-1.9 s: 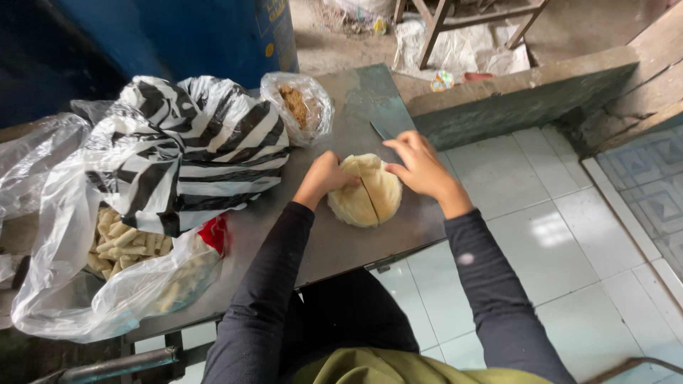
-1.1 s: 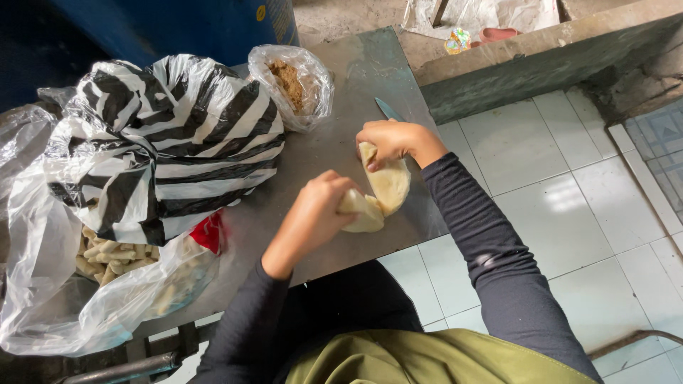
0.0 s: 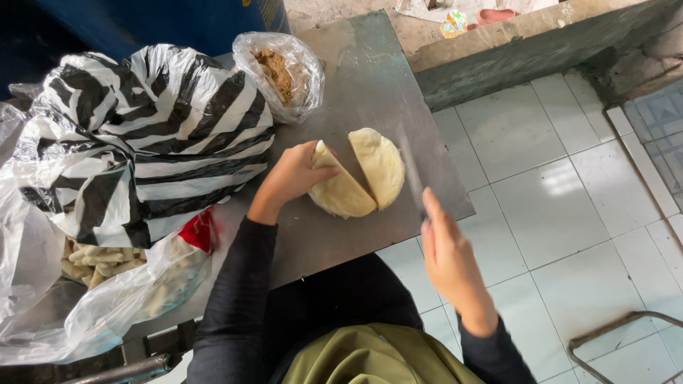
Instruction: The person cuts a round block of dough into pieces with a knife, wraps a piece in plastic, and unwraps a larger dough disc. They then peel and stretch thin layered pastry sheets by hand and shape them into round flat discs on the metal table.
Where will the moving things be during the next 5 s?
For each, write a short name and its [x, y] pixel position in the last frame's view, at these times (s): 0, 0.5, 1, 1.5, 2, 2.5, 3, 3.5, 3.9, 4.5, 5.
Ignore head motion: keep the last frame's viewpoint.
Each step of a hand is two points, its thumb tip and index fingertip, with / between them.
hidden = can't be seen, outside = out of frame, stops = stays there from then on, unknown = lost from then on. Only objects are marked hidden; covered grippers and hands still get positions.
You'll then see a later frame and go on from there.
kitchen knife with metal handle: [415, 187] [381, 218] [371, 207] [376, 235] [397, 141] [372, 149] stops
pale layered dough piece: [340, 187] [337, 186] [334, 188] [328, 199] [317, 238] [302, 259] [300, 265] [301, 239] [319, 148] [380, 159] [374, 167]
left hand: [337, 171]/[331, 159] [336, 174]/[339, 160] [336, 176]/[339, 160] [334, 183]/[337, 164] [318, 220]/[333, 198] [296, 243]/[324, 224] [301, 239]/[327, 216] [342, 230]/[308, 152] [322, 154]/[340, 140] [381, 133]/[384, 118] [380, 145]/[385, 125]
right hand: [426, 227]/[428, 193] [407, 274]/[399, 235] [404, 261]/[391, 223] [415, 280]/[402, 242] [414, 161]/[412, 133] [379, 204]/[365, 193] [338, 277]/[337, 207] [330, 207]/[325, 185] [364, 107]/[367, 99] [403, 174]/[420, 168] [392, 182]/[410, 185]

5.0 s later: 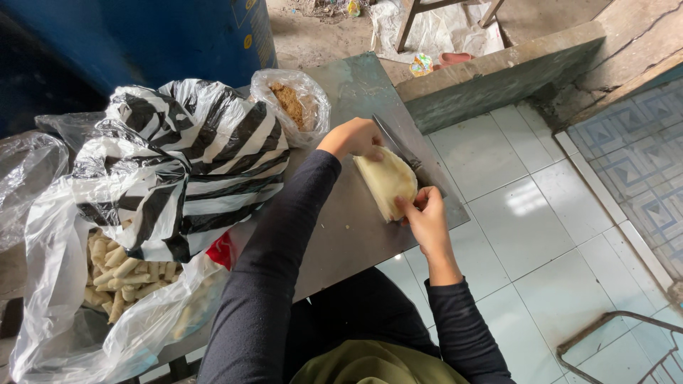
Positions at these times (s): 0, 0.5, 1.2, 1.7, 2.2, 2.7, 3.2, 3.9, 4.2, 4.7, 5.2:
kitchen knife with metal handle: [403, 153] [403, 153] [403, 153] [403, 153] [403, 153] [417, 161] [410, 210] [366, 224] [356, 211] [353, 212] [346, 199]
pale layered dough piece: [390, 179] [387, 178] [382, 183] [352, 191] [346, 190] [358, 187] [335, 219] stops
pale layered dough piece: [382, 196] [380, 191] [379, 197] [357, 210] [354, 205] [369, 202] stops
left hand: [386, 163]/[388, 146] [386, 178]/[370, 157] [362, 200]/[372, 159] [336, 198]/[316, 186] [334, 200]/[318, 205] [354, 224]/[342, 158] [350, 181]/[363, 130] [320, 208]/[374, 183] [322, 211]/[374, 185] stops
right hand: [398, 196]/[414, 199] [396, 195]/[409, 190] [382, 208]/[392, 183] [371, 193]/[364, 181] [355, 182]/[359, 178] [412, 180]/[424, 159] [400, 221]/[409, 201] [374, 239]/[367, 206] [366, 241]/[362, 207] [362, 235]/[356, 201] [358, 228]/[351, 195]

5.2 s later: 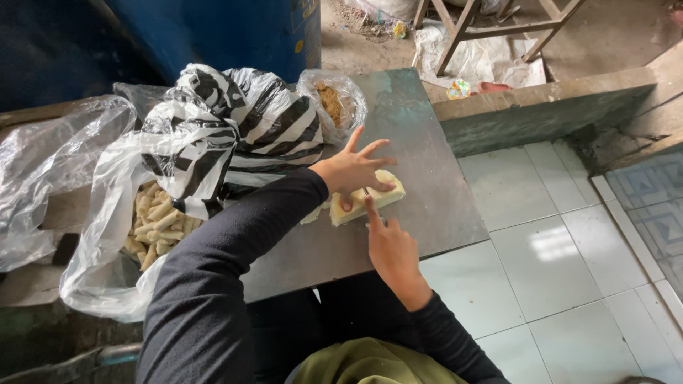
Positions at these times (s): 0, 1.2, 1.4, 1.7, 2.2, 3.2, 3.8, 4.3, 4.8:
kitchen knife with metal handle: [366, 193] [372, 200] [375, 211] [372, 207] [383, 228] [420, 151] stops
pale layered dough piece: [348, 207] [348, 207] [348, 207] [348, 207] [348, 207] [353, 201] [355, 201] [367, 200] [360, 223]
pale layered dough piece: [386, 189] [386, 189] [386, 189] [386, 189] [386, 189] [386, 189] [379, 187] [387, 196] [400, 216]
left hand: [342, 212]/[394, 192] [339, 211]/[393, 193] [341, 211]/[393, 192] [340, 212]/[394, 191] [341, 212]/[394, 190] [368, 196]/[338, 190] [375, 217]/[351, 188] [375, 235]/[363, 197] [372, 241]/[371, 232]
right hand: [373, 230]/[371, 197] [373, 237]/[374, 205] [381, 249]/[382, 218] [379, 243]/[378, 212] [404, 272]/[398, 239] [400, 184]/[411, 161] [381, 214]/[373, 182] [382, 226]/[377, 197] [401, 247]/[382, 221]

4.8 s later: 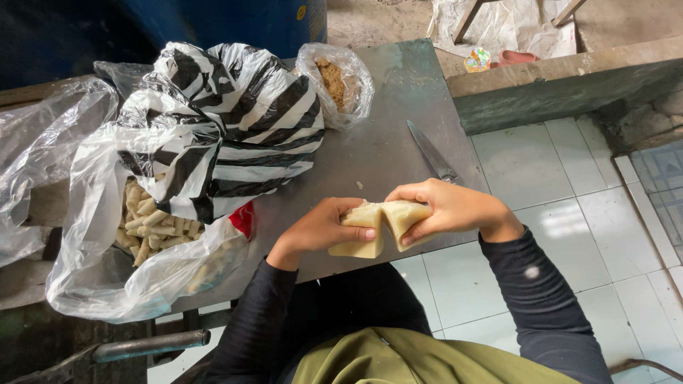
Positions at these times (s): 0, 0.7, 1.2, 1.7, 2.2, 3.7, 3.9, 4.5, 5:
kitchen knife with metal handle: [437, 162] [437, 162] [451, 166] [379, 215] [376, 215] [427, 150] stops
pale layered dough piece: [359, 230] [354, 217] [352, 219] [353, 218] [353, 218] [353, 230] [358, 231] [396, 186] [401, 186]
pale layered dough piece: [404, 221] [387, 197] [391, 205] stops
left hand: [374, 236]/[374, 224] [360, 210]/[349, 197] [353, 207]/[345, 197] [353, 204]/[350, 197] [353, 205]/[348, 198] [357, 226]/[341, 207] [366, 235]/[356, 205] [395, 178]/[380, 165] [396, 181]/[379, 167]
right hand: [406, 244]/[386, 214] [384, 198]/[377, 172] [449, 198]/[456, 173] [397, 267]/[390, 226] [392, 263]/[383, 222] [430, 174]/[434, 149] [411, 185]/[416, 157] [414, 179]/[409, 173] [407, 180]/[408, 176]

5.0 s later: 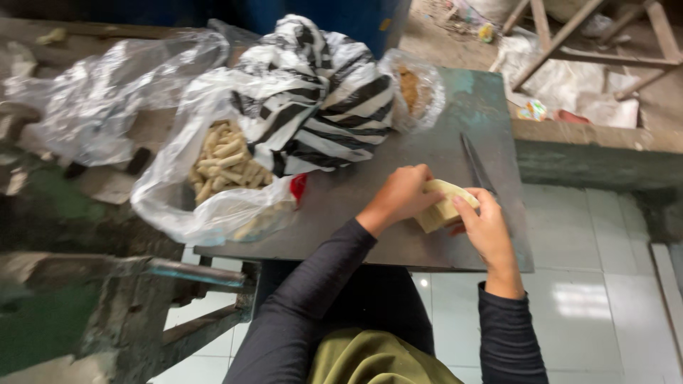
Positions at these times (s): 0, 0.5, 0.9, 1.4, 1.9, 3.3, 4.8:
pale layered dough piece: [447, 202] [443, 202] [443, 202] [443, 202] [443, 202] [483, 171] [398, 271]
clear plastic bag: [117, 94] [117, 94] [150, 85] [253, 45] [394, 193] [410, 244] [360, 275]
left hand: [444, 195]/[429, 179] [387, 262]/[385, 236] [346, 283]/[344, 263] [326, 257]/[280, 229] [391, 274]/[383, 255] [425, 327]/[401, 270] [430, 350]/[453, 334]
right hand: [454, 198]/[454, 195] [426, 161]/[440, 126] [172, 61]/[142, 40] [295, 27]/[321, 56] [398, 238]/[408, 238] [507, 162]/[492, 149] [375, 272]/[383, 238]

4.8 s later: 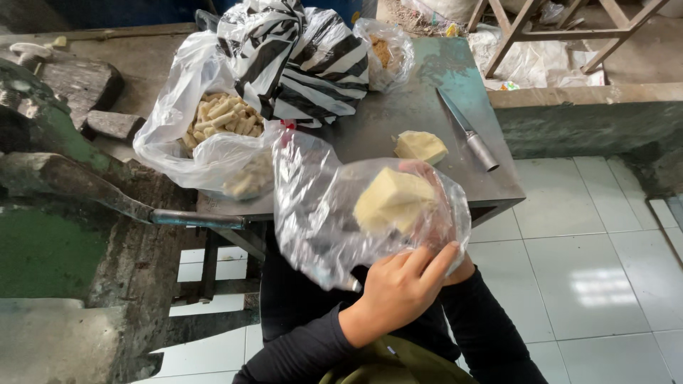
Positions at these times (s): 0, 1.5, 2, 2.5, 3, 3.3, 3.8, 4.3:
pale layered dough piece: [393, 201] [366, 189] [350, 188] [359, 181] [352, 161] [344, 152] [334, 143] [340, 152]
clear plastic bag: [357, 213] [447, 217] [439, 212] [444, 213] [436, 187] [417, 180] [399, 170] [387, 184]
left hand: [436, 271]/[453, 243] [330, 196]/[372, 193] [329, 202]/[360, 192] [310, 201]/[341, 186] [334, 187]/[364, 183] [363, 196]/[378, 181] [380, 218]/[376, 205] [347, 214]/[360, 204]
right hand: [371, 209]/[375, 176] [354, 204]/[359, 179] [349, 209]/[343, 174] [347, 193]/[354, 164] [350, 174]/[355, 136] [349, 172]/[337, 140] [346, 162]/[325, 133] [404, 209]/[373, 183]

